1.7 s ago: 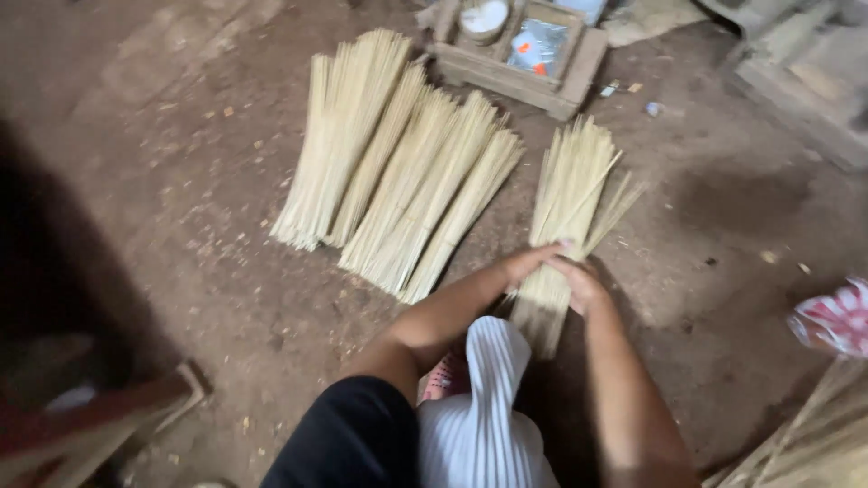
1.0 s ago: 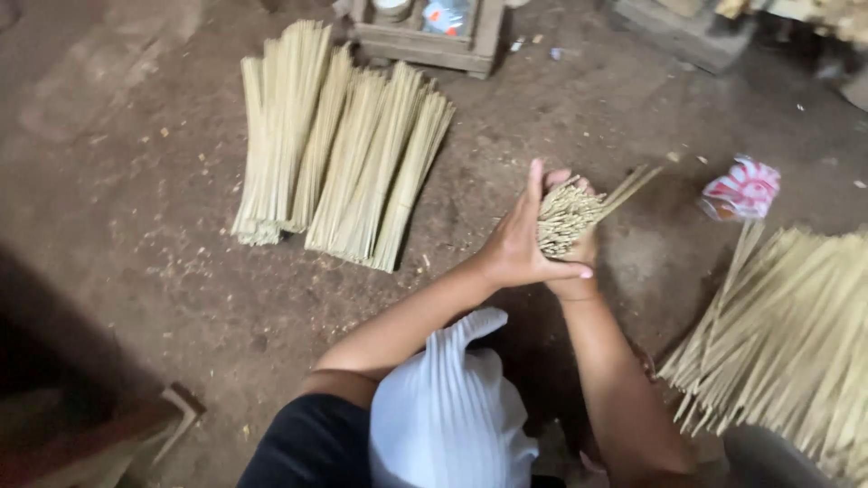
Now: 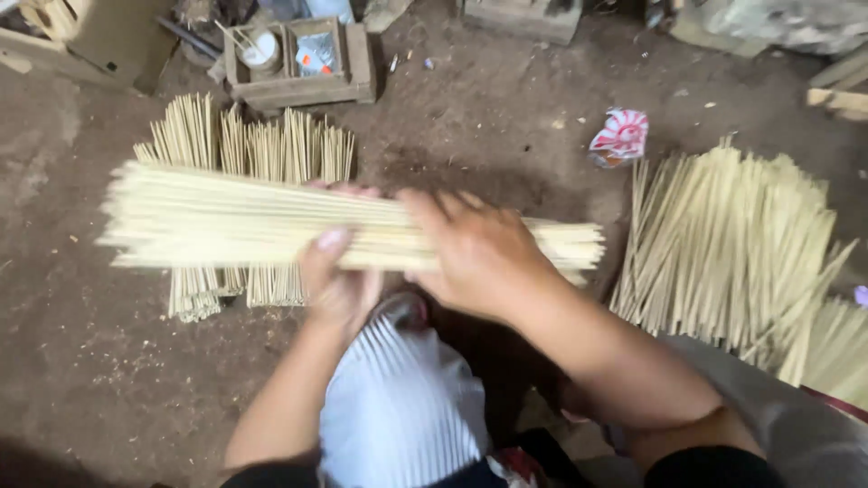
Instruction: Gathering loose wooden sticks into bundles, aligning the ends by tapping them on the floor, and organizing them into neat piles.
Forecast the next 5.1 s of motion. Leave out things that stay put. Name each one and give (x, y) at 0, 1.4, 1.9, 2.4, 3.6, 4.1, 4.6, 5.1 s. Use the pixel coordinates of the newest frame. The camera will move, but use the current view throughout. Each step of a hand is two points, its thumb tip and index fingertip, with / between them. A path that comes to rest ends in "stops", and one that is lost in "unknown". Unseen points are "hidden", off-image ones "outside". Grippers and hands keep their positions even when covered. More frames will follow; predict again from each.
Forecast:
bundle of wooden sticks: (346, 225) hidden hidden (327, 382) (538, 434) (544, 465) (510, 470) (440, 433)
right hand: (415, 269)/(410, 202) (627, 195)/(634, 200) (619, 158)/(630, 170) (638, 163)/(637, 162) (651, 388)/(611, 270) (654, 384)/(610, 279) (618, 366)/(560, 280) (516, 424)/(522, 443)

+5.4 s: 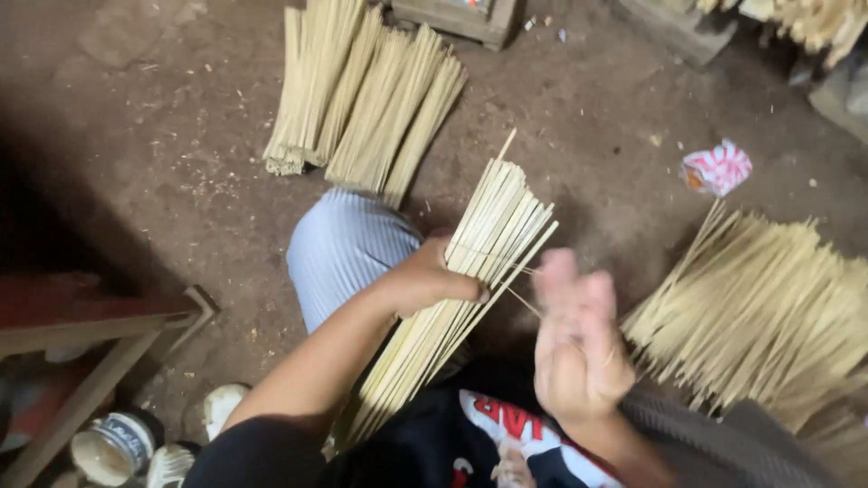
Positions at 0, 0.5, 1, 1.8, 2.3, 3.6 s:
bundle of wooden sticks: (445, 298) (498, 311) (476, 320) (537, 281) (493, 266) (626, 190)
thin rubber band: (505, 271) (590, 227) (505, 307) (575, 248) (545, 221) hidden
left hand: (490, 296)/(489, 263) (524, 346)/(499, 298) (511, 359)/(505, 307) (494, 383)/(488, 338) (517, 299)/(501, 294) (553, 284)/(546, 256)
right hand: (556, 334)/(603, 313) (559, 217)/(542, 198) (550, 252)/(493, 273) (570, 252)/(537, 233) (544, 268)/(666, 211) (624, 168)/(622, 167)

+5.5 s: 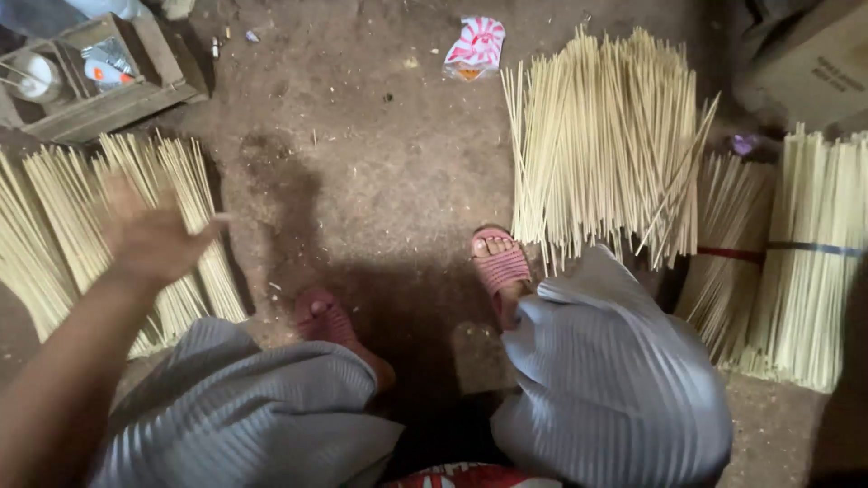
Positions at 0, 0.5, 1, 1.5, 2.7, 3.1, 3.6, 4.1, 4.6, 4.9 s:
bunch of loose wooden sticks: hidden (547, 135) (612, 144) (540, 158) (538, 169) (540, 185) (381, 185) (393, 203) (395, 191) (403, 199)
small bunch of wooden sticks: hidden hidden hidden hidden hidden hidden (471, 131) (459, 147) (453, 153) (452, 161)
left hand: (229, 228)/(175, 178) (475, 228)/(469, 212) (582, 184)/(547, 178) (555, 202)/(538, 201) (515, 181)/(502, 137) (514, 188)/(506, 154) (410, 202)/(414, 211) (428, 218)/(419, 229) (425, 207)/(423, 206) (439, 226)/(437, 222)
right hand: (637, 84)/(708, 17) (533, 201)/(588, 162) (585, 213)/(617, 205) (574, 172)/(573, 170) (495, 178)/(532, 129) (496, 185)/(509, 166) (441, 186)/(447, 181) (448, 222)/(456, 216) (458, 209)/(456, 190) (469, 207)/(465, 206)

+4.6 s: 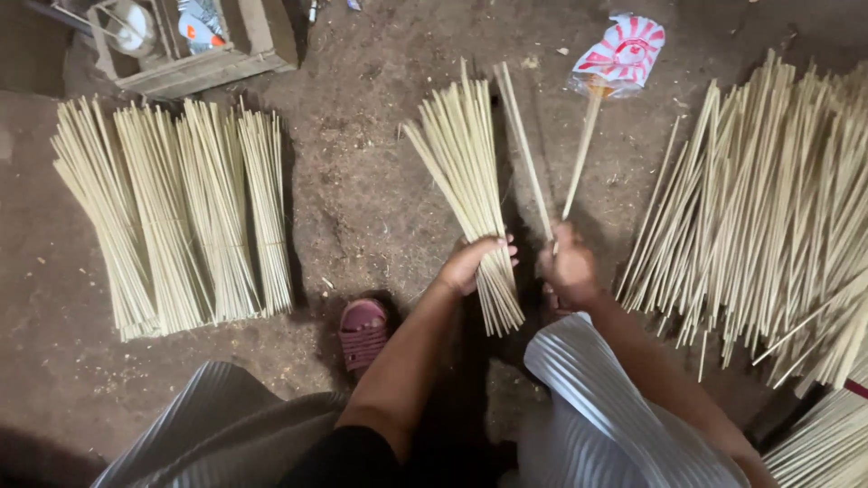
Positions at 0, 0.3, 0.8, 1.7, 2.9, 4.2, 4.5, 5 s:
bunch of loose wooden sticks: (476, 210) (482, 221) (477, 224) (490, 228) (509, 227) stops
small bunch of wooden sticks: (556, 183) (552, 195) (527, 206) (538, 207) (554, 215) stops
left hand: (506, 240)/(503, 231) (516, 265)/(514, 255) (490, 271)/(474, 260) (501, 272)/(492, 264) (521, 283)/(510, 262) (518, 288)/(507, 269) (514, 282)/(505, 267) (511, 284)/(504, 268)
right hand: (543, 249)/(548, 226) (558, 257)/(554, 249) (520, 266)/(535, 263) (534, 246)/(530, 250) (544, 266)/(555, 261) stops

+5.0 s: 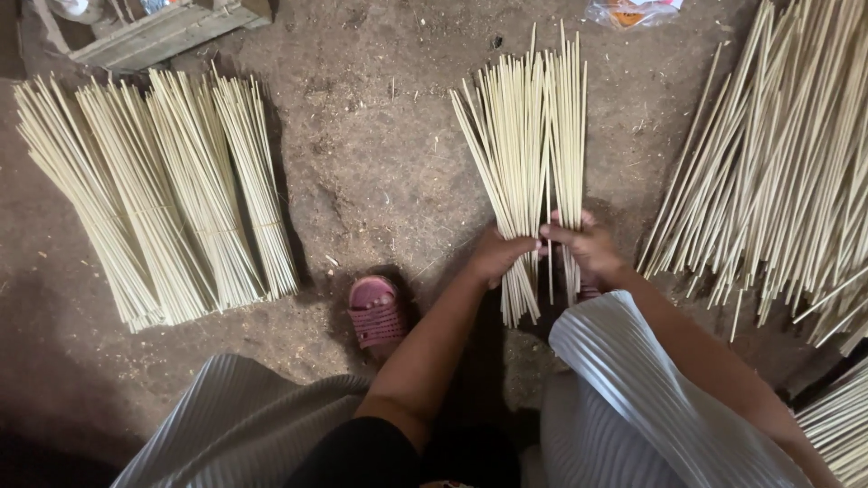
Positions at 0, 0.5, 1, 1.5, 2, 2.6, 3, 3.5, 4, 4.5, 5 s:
right hand: (556, 232)/(571, 221) (553, 231)/(564, 221) (551, 231)/(564, 223) (555, 227)/(562, 222) (557, 235)/(572, 221) (555, 226)/(564, 218) (546, 236)/(559, 229) (553, 234)/(561, 236) (548, 238)/(559, 233) (551, 240)/(563, 225) (542, 241)/(554, 226)

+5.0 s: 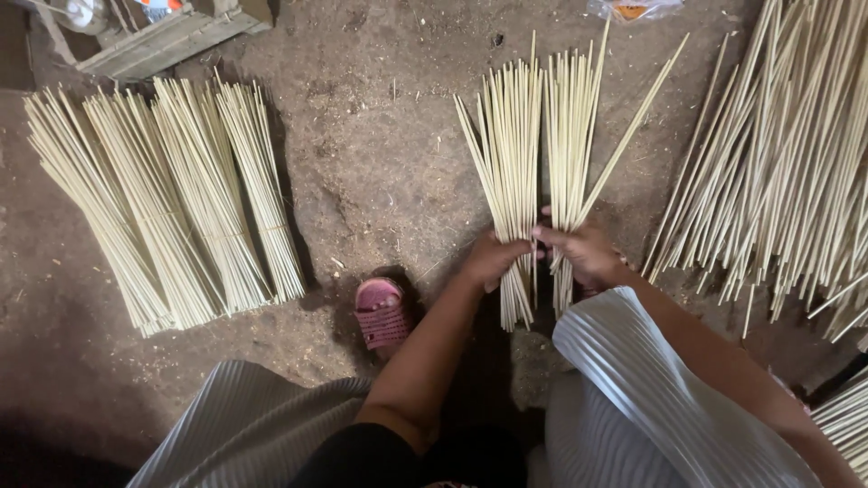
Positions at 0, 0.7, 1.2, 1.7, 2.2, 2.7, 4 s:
bunch of loose wooden sticks: (511, 194) (511, 193) (508, 192) (509, 193) (509, 194) (507, 194) (334, 160)
small bunch of wooden sticks: (568, 176) (571, 175) (570, 174) (570, 175) (570, 179) (571, 179) (406, 78)
left hand: (522, 247)/(512, 235) (516, 248)/(511, 240) (517, 248)/(510, 245) (519, 247)/(510, 240) (518, 247)/(510, 238) (516, 244)/(509, 238) (406, 196)/(408, 211)
right hand: (545, 239)/(557, 223) (555, 236)/(562, 229) (552, 239)/(567, 224) (549, 235)/(558, 232) (541, 242)/(557, 224) (540, 244)/(558, 226) (429, 153)/(449, 83)

